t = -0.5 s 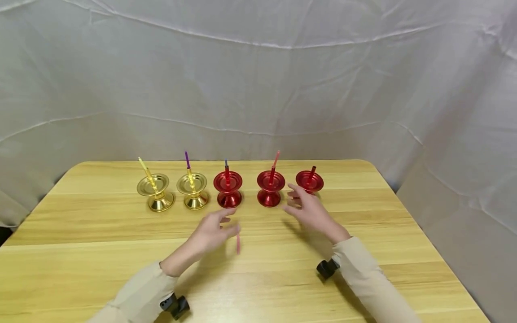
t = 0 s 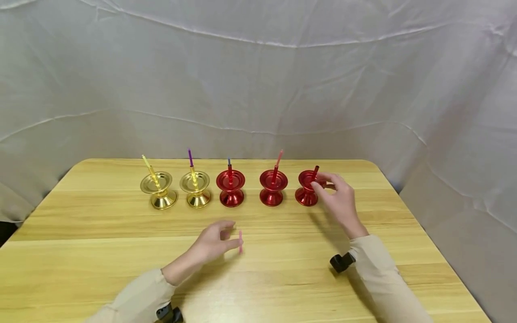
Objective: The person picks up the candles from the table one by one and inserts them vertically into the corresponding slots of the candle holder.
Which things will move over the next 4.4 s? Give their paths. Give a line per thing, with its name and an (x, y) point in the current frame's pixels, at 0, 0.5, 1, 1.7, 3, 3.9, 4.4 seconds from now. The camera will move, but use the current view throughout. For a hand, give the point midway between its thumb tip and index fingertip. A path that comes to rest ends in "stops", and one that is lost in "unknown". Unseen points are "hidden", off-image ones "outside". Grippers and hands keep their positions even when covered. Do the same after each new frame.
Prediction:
pink candle: (241, 241) (241, 241) (240, 240) (248, 215) (311, 164) (317, 157) (319, 158)
left hand: (240, 233) (244, 243) (243, 239) (250, 217) (314, 163) (320, 155) (322, 157)

